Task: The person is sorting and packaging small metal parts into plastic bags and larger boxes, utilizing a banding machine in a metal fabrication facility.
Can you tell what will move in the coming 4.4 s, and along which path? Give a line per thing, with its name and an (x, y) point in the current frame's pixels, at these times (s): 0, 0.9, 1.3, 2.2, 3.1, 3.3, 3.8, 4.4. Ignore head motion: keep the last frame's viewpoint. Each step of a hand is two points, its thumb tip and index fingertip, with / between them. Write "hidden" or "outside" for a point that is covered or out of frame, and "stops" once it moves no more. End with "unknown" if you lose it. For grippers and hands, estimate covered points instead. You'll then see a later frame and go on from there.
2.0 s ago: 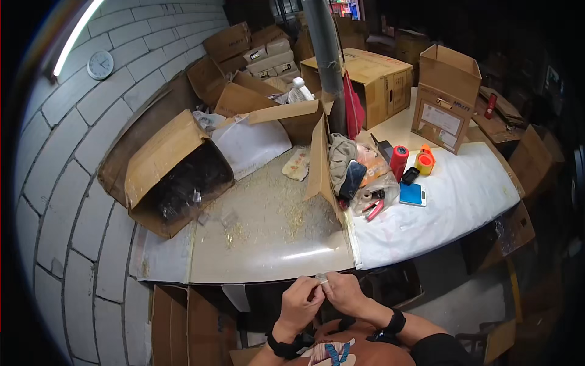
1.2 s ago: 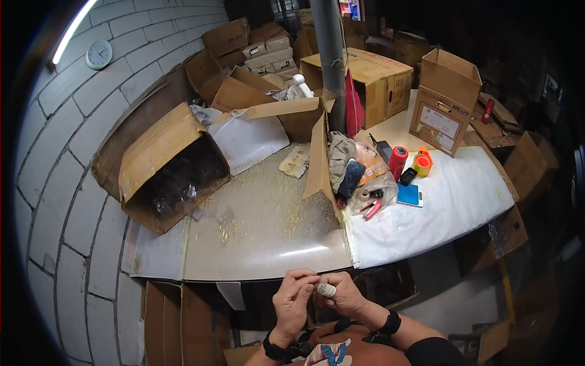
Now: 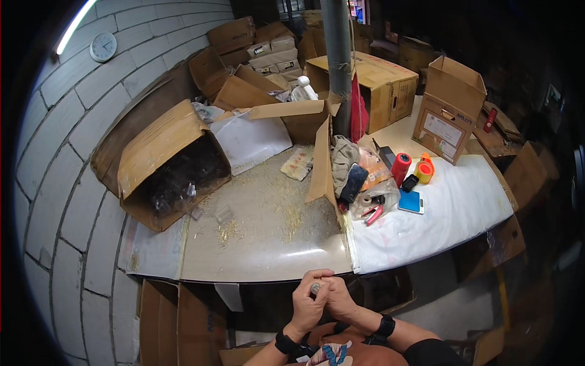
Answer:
large taped cardboard box of clear plastic cases: (171, 166) (171, 166) (171, 166) (171, 166) (171, 166) (173, 161) (180, 174) (175, 165)
pile of small gold metal pins: (292, 218) (292, 218) (292, 218) (255, 228) (255, 237) stops
left hand: (329, 284)/(330, 281) (289, 310)/(279, 291) (229, 322)/(235, 326) (210, 249)/(207, 240) (137, 229)/(127, 226) (128, 216)/(127, 214) (128, 231)/(127, 230) (179, 225)/(174, 220)
right hand: (314, 286)/(308, 292) (279, 270)/(258, 274) (288, 292)/(284, 295) (264, 240)/(276, 228) (240, 195)/(244, 181) (217, 149)/(222, 144) (235, 160)/(238, 153) (259, 188)/(262, 181)

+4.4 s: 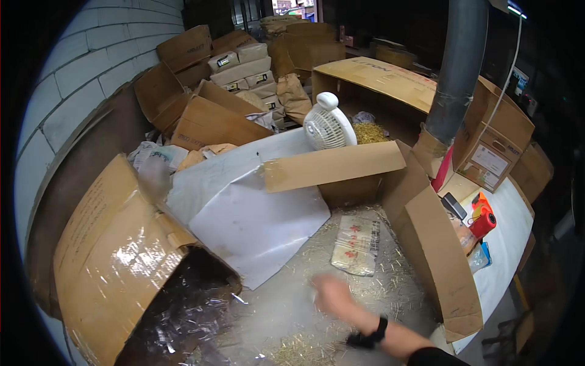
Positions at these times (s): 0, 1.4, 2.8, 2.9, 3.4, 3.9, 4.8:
folded newspaper: (356, 243) (341, 329) (347, 313) (361, 310) (360, 323) (394, 269) (392, 271)
clear plastic clamshell case: (270, 365) (270, 365) (270, 365) (270, 365) (270, 365) (270, 365) outside
pile of small gold metal pins: (303, 350) (303, 350) (303, 350) (303, 350) (303, 350) (303, 350) (332, 344)
left hand: outside (318, 324)/(312, 311) (350, 328)/(346, 307) (380, 347)/(374, 322) outside/(379, 353) outside outside
right hand: (313, 298)/(311, 283) (389, 289)/(390, 271) (379, 324)/(377, 303) (391, 321)/(373, 303) (399, 319)/(372, 314) (411, 293)/(420, 281) outside

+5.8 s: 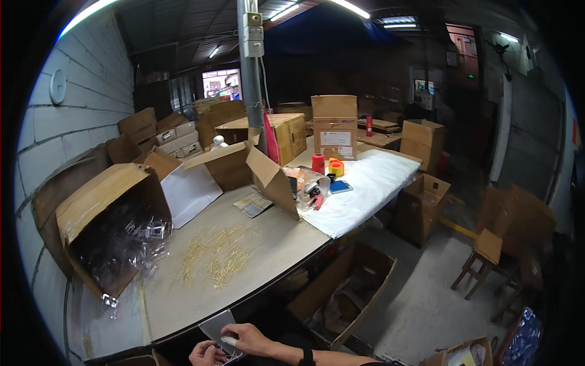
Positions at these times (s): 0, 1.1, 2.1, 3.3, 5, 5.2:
clear plastic clamshell case: (222, 350) outside outside (250, 268) hidden hidden
left hand: (213, 346)/(214, 341) outside outside (228, 255)/(257, 267) (382, 204)/(374, 207) (386, 197)/(377, 205)
right hand: (226, 338)/(223, 329) (243, 286)/(243, 270) (230, 301)/(221, 288) (267, 262)/(257, 247) (344, 181)/(337, 174) (338, 185)/(333, 183)

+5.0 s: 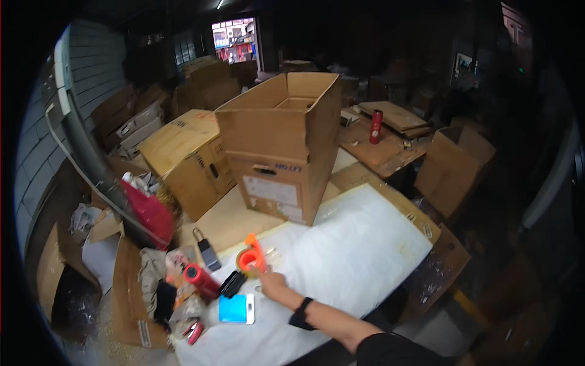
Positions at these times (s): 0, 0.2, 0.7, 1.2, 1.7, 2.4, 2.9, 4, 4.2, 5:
clear plastic clamshell case: hidden hidden hidden hidden (339, 278) outside outside outside outside outside
orange tape dispenser with yellow tape: (250, 259) (258, 257) (393, 168) (395, 146) stops
blue digital scale: (237, 308) (237, 308) (237, 308) (237, 308) (237, 308) (233, 310) (236, 315) (228, 340) stops
small black case: (232, 284) (232, 284) (232, 284) (232, 284) (232, 284) (232, 284) (232, 284) (206, 299) (141, 267) (144, 276)
left hand: outside/(268, 363) outside (326, 275)/(317, 271) (339, 258)/(331, 255) (334, 265)/(328, 260) outside outside outside outside outside
right hand: (260, 286)/(254, 269) (263, 274)/(258, 266) (388, 187)/(390, 185) (394, 159)/(399, 153) (338, 240)/(331, 238) (243, 301)/(234, 289) (248, 330)/(243, 302) (212, 310)/(209, 296) (146, 274)/(149, 278) outside

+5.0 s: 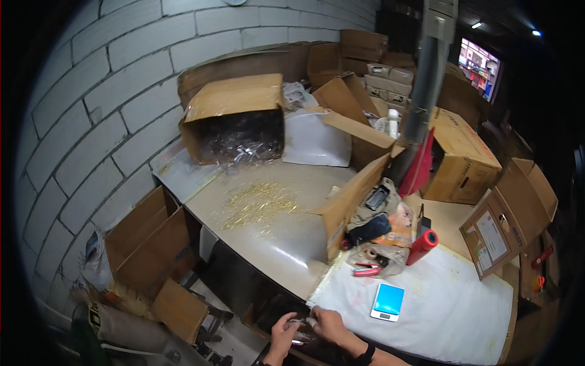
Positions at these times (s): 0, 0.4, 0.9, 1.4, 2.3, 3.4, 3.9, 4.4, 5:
clear plastic clamshell case: (302, 331) (290, 268) (288, 251) stops
red water bottle with strap: (421, 248) (421, 248) (421, 248) (425, 256) (462, 322) (503, 303) (552, 272) hidden hidden
red bottle cap: (431, 238) (431, 238) (431, 238) (435, 251) (495, 303) (532, 278) (509, 296) hidden hidden
left hand: (298, 323)/(296, 314) (267, 277)/(264, 266) (252, 266)/(242, 250) (379, 317)/(368, 294) (455, 345)/(462, 316) (504, 327)/(518, 281) unknown
right hand: (311, 322)/(312, 316) (308, 261)/(317, 260) (414, 265)/(436, 249) (422, 258)/(436, 243) (490, 312)/(484, 293) (524, 300)/(529, 275) (500, 317)/(510, 283) (493, 318)/(503, 283) (496, 318)/(497, 284)

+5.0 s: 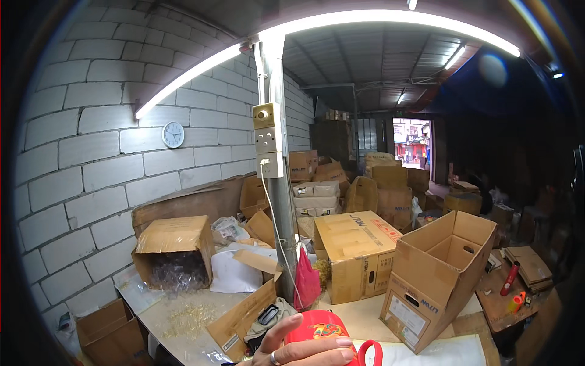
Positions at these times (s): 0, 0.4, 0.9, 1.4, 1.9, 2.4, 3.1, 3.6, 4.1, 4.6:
red water bottle with strap: (320, 339) (336, 329) (342, 327) outside outside outside outside outside (314, 358) (319, 354)
red bottle cap: hidden hidden hidden (413, 358) outside outside outside (320, 364) (313, 351) (325, 344)
left hand: outside outside outside outside/(349, 363) outside outside outside outside outside unknown
right hand: outside outside outside outside/(413, 344) outside outside outside outside/(318, 356) (312, 360)/(309, 342) outside

